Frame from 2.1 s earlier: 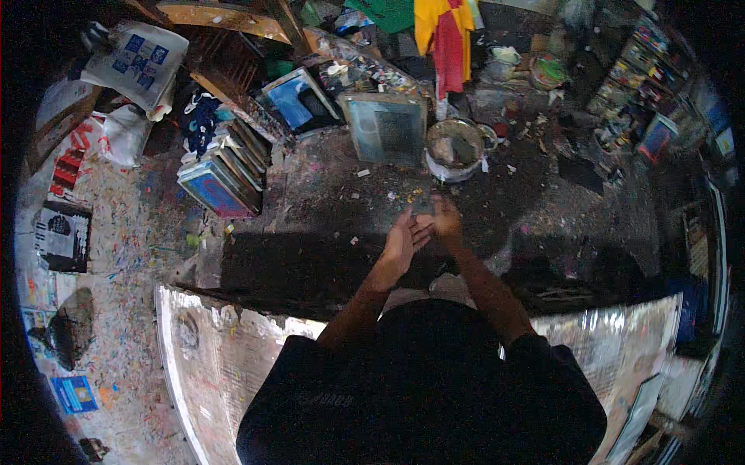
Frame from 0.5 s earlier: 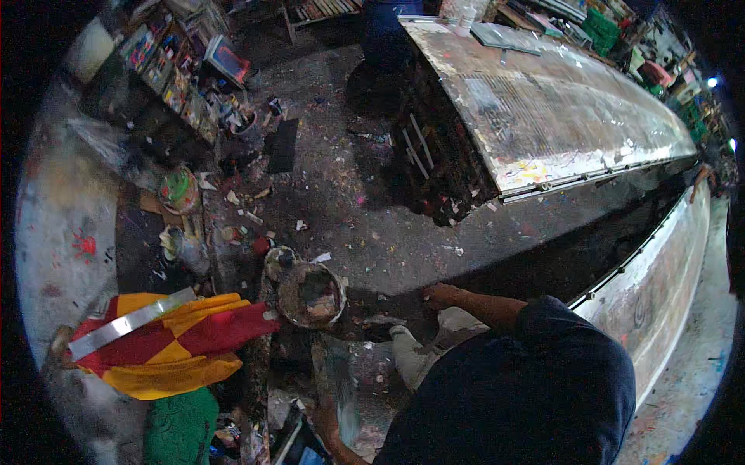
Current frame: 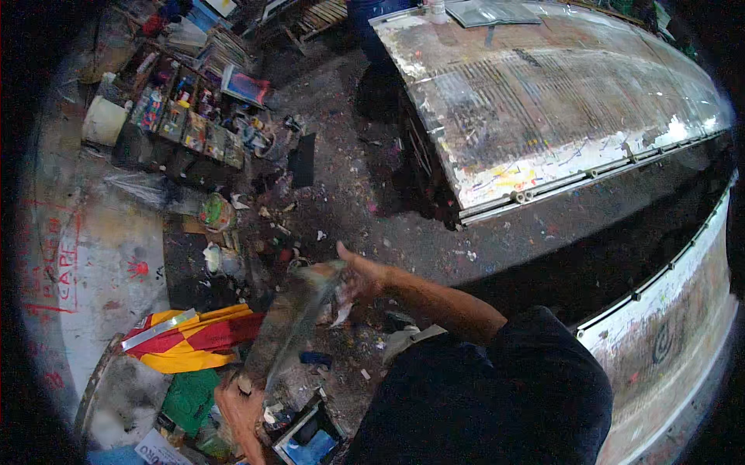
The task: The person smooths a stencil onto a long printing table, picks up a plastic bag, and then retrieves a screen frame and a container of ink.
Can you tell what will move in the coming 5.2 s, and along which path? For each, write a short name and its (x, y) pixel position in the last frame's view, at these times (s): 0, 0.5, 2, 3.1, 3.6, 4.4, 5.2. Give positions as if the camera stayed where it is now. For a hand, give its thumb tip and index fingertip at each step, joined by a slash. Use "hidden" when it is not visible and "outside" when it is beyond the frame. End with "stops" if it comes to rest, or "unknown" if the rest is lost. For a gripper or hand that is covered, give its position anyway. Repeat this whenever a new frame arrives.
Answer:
wooden screen printing frame: (291, 323) (345, 71) (506, 106) (496, 105) stops
left hand: (257, 383)/(240, 375) (306, 246)/(284, 194) (471, 161)/(450, 172) (362, 192)/(381, 186) (272, 174)/(294, 154) (277, 89)/(283, 95) (243, 60)/(250, 56)
right hand: (338, 246)/(323, 274) (456, 73)/(453, 49) (561, 108)/(564, 120) (353, 204)/(347, 198) (311, 148)/(305, 158) (256, 72)/(255, 74) (247, 44)/(243, 52)

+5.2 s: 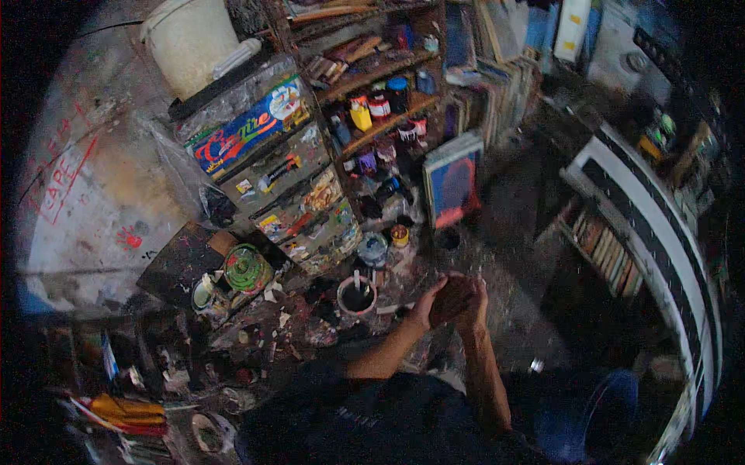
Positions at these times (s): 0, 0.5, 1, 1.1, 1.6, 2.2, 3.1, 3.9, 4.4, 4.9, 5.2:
small red-bladed squeegee: hidden hidden hidden hidden (321, 72) (350, 58) (302, 337) outside outside outside outside
left hand: (436, 275)/(457, 275) (431, 200)/(446, 202) (405, 197)/(398, 192) (390, 217)/(383, 219) (397, 299)/(393, 307) (413, 321)/(410, 325) (395, 402)/(398, 401) outside outside outside outside
right hand: (479, 273)/(455, 269) (465, 216)/(458, 220) (400, 155)/(388, 168) (377, 130)/(368, 135) (316, 80)/(309, 75) (356, 66)/(344, 55) (303, 300)/(267, 345) outside outside outside outside

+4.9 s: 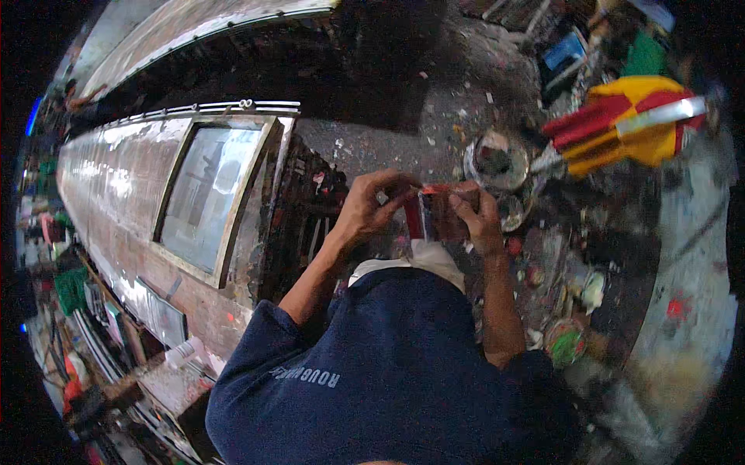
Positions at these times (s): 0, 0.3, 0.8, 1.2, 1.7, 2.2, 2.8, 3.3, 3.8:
small red-bladed squeegee: (440, 213) (450, 153) (371, 72) (245, 78) (215, 161) (221, 138) (328, 146) (399, 114) (356, 124)
red and yellow shirt: (623, 124) (623, 124) (623, 124) (623, 124) (623, 124) (623, 124) (638, 126) (612, 145) (615, 133)
left hand: (411, 194)/(415, 184) (422, 142)/(419, 141) (342, 71)/(347, 79) (281, 137)/(289, 138) (329, 189)/(329, 190) (393, 174)/(394, 171) (570, 120)/(568, 121) (542, 137)/(535, 133) (527, 121)/(523, 116)
right hand: (452, 197)/(451, 194) (457, 142)/(453, 141) (378, 59)/(380, 61) (261, 72)/(253, 75) (236, 151)/(230, 163) (232, 133)/(226, 146) (312, 152)/(313, 166) (382, 117)/(375, 135) (340, 121)/(337, 138)

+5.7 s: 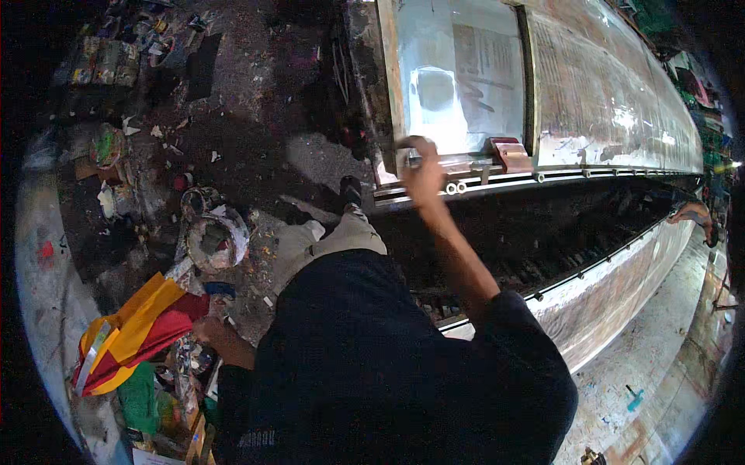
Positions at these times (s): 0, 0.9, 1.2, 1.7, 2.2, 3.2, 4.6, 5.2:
red ink jar with white label: (185, 183) (185, 183) (185, 183) (185, 183) (187, 183) (157, 211) (423, 160) (421, 146)
red jar lid: (179, 183) (179, 183) (179, 183) (179, 183) (181, 183) (146, 206) (491, 163) (512, 158)
red and yellow shirt: (137, 331) (108, 353) (106, 346) stops
left hand: (189, 316)/(196, 316) (209, 303)/(213, 298) (212, 293)/(218, 290) (240, 219)/(251, 223) (246, 206)/(260, 215) (204, 223)/(177, 189) (413, 190)/(402, 132) (387, 161)/(405, 111)
right hand: (412, 162)/(410, 145) (270, 173)/(269, 163) (236, 172)/(241, 164) (208, 173)/(200, 173) (199, 183)/(186, 183) (174, 229)/(172, 168) (448, 182)/(489, 134) (477, 169)/(509, 136)

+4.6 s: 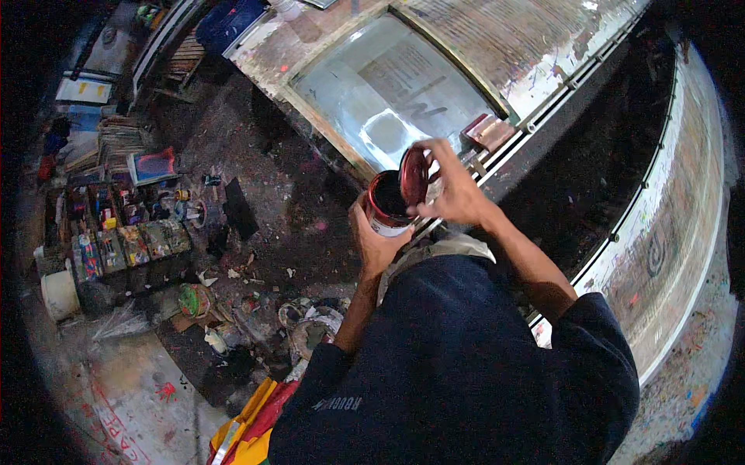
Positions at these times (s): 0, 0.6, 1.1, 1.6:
red ink jar with white label: (389, 205) (383, 194) (394, 179) (396, 175)
red jar lid: (413, 177) (461, 144) (469, 140) (464, 138)
left hand: (412, 227)/(371, 191) (381, 217)/(358, 176) (380, 212)/(370, 163) (379, 208)/(372, 159)
right hand: (417, 208)/(420, 145) (456, 172)/(460, 122) (465, 169)/(461, 121) (464, 165)/(456, 121)

